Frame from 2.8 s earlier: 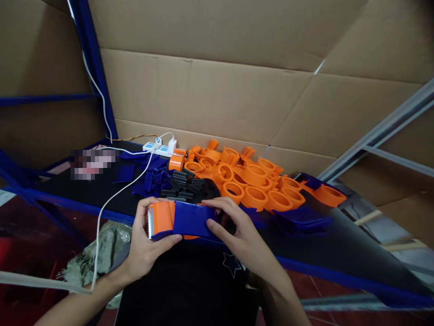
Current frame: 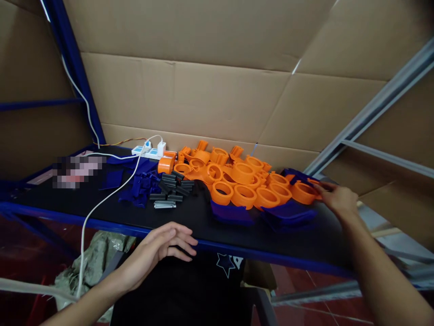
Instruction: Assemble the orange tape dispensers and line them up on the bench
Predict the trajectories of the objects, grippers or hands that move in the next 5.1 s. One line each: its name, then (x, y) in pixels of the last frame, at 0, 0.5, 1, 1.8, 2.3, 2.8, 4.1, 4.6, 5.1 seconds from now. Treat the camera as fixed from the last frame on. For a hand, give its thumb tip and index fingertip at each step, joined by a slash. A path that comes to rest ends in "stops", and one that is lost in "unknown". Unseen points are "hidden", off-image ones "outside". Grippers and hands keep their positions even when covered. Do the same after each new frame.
large curved blue cover: (298, 177) hidden hidden (289, 177) stops
orange tape dispenser body: (278, 179) hidden hidden (157, 257) (151, 271) (154, 274) (159, 264) (163, 263) (169, 268)
serrated metal blade: hidden hidden hidden hidden hidden hidden (190, 205) (190, 199) (173, 213)
left hand: (175, 227)/(191, 232) (180, 236)/(192, 244) (184, 238)/(195, 247) (156, 215)/(173, 211) (163, 219)/(175, 227) (168, 224)/(176, 229) (170, 218)/(176, 221) (172, 217)/(178, 221) (178, 222)/(183, 220)

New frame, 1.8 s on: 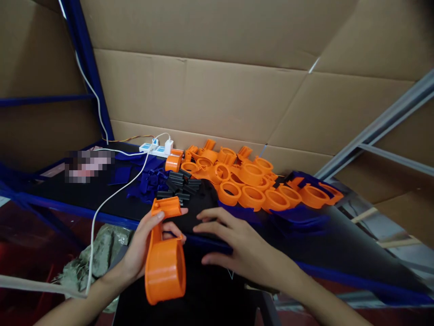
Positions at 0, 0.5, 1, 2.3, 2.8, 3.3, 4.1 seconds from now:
orange tape dispenser body: (164, 254) (158, 267) (162, 270) (166, 261) (171, 260) (177, 265) (171, 257)
serrated metal blade: hidden hidden hidden (197, 204) (197, 198) (180, 211) (172, 204)
left hand: (164, 212)/(180, 209) (171, 216)/(183, 225) (176, 222)/(183, 227) (177, 216)/(183, 219) (179, 215)/(185, 219) (185, 220)/(190, 218) (174, 211)/(180, 209)
right hand: (201, 255)/(192, 234) (193, 206)/(187, 197) (179, 204)/(175, 201) (204, 203)/(207, 204) (200, 200)/(203, 202) (184, 211)/(185, 214) (180, 184)/(178, 181)

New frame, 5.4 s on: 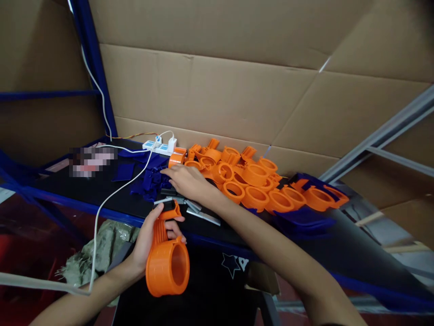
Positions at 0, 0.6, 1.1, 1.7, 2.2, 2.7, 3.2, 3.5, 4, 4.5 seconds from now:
orange tape dispenser body: (166, 254) (168, 245) (166, 254) (169, 253) (168, 263) (163, 269) (169, 272) (183, 274) (181, 259) (184, 263)
serrated metal blade: (163, 200) (156, 198) (160, 199) (166, 203) (171, 205) (174, 207) (177, 212) (184, 210) (170, 211) (160, 209)
small black roller: (168, 206) (163, 202) (167, 204) (168, 215) (176, 213) (174, 215) (177, 219) (184, 219) (178, 215) hidden
small blue side clip: hidden (168, 169) (179, 208) (185, 213) (185, 215) (187, 220) (187, 228) (192, 233) (185, 221) (152, 233)
left hand: (163, 204)/(182, 218) (158, 200)/(177, 204) (162, 202)/(178, 208) (173, 212)/(177, 202) (172, 209)/(175, 216) (178, 219)/(174, 221) (182, 225)/(183, 215) (171, 217)/(190, 206) (169, 225)/(176, 201) (143, 222)/(180, 211)
right hand: (173, 179)/(164, 173) (174, 170)/(167, 167) (183, 215)/(173, 201) (187, 215)/(181, 209) (187, 225)/(182, 201) (188, 231)/(184, 208) (190, 234)/(186, 212) (200, 231)/(194, 211) (188, 258)/(184, 256) (214, 240)/(206, 236)

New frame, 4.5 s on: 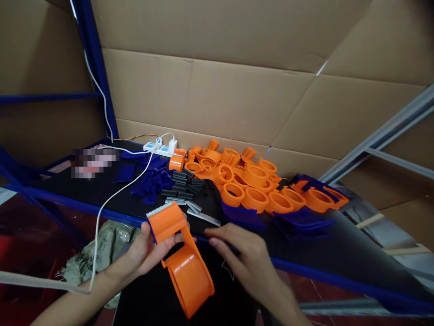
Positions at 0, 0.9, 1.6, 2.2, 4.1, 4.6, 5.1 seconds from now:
orange tape dispenser body: (183, 261) (199, 247) (192, 229) (185, 230) hidden hidden hidden
serrated metal blade: (160, 208) hidden (152, 219) (149, 224) hidden hidden hidden
small blue side clip: (152, 232) (169, 226) (164, 231) (160, 236) hidden hidden hidden
large curved blue cover: (243, 216) (248, 204) (201, 213) (192, 213) hidden hidden hidden
left hand: (144, 221)/(179, 211) (172, 221)/(176, 206) (174, 228)/(168, 202) (175, 229)/(165, 202) (192, 236)/(205, 227) (198, 244)/(210, 245) (201, 248)/(212, 251)
right hand: (213, 239)/(205, 235) (252, 214)/(254, 199) (217, 219)/(216, 207) (210, 223)/(208, 204) unknown

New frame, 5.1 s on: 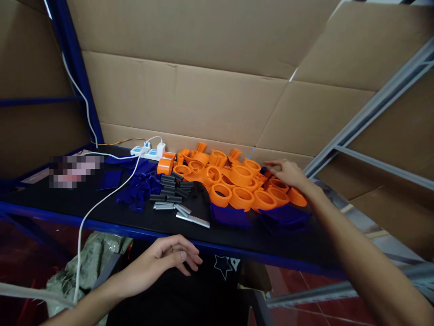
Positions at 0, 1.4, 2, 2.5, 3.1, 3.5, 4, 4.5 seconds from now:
orange tape dispenser body: hidden (152, 252) (166, 269) (167, 274) (163, 272) (171, 260) (171, 266) (163, 264)
serrated metal blade: (194, 219) (190, 219) (178, 216) (177, 218) (176, 216) (166, 209) (166, 212) (157, 210)
small black roller: hidden hidden hidden hidden (193, 191) (182, 202) (167, 219) (162, 216)
left hand: (188, 252)/(200, 254) (153, 210)/(169, 212) (175, 225)/(178, 216) (178, 230)/(181, 224) (173, 221)/(178, 221) (167, 218)/(169, 211) (169, 222)/(171, 217) (158, 215)/(165, 211)

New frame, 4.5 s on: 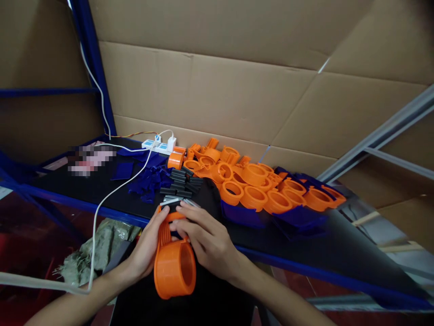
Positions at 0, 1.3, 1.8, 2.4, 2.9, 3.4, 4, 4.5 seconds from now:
orange tape dispenser body: (173, 256) (170, 287) (163, 277) (162, 266) (164, 260) (170, 256) (162, 268) (167, 268)
small black roller: (174, 209) (189, 249) (173, 227) (159, 210) (167, 208) (170, 209) hidden hidden
small blue side clip: hidden hidden (153, 209) (167, 182) (187, 200) (182, 211) (176, 214) (187, 218)
left hand: (170, 209)/(176, 205) (184, 232)/(191, 242) (168, 215)/(180, 232) (155, 204)/(173, 220) (162, 203)/(174, 206) (166, 204)/(171, 204) (172, 207)/(182, 224) (174, 208)/(186, 220)
right hand: (188, 232)/(174, 227) (175, 198)/(162, 194) (154, 212)/(148, 207) (171, 182)/(165, 180) (190, 217)/(175, 205) (185, 219)/(182, 200) (198, 224)/(177, 225) (193, 226)/(184, 211)

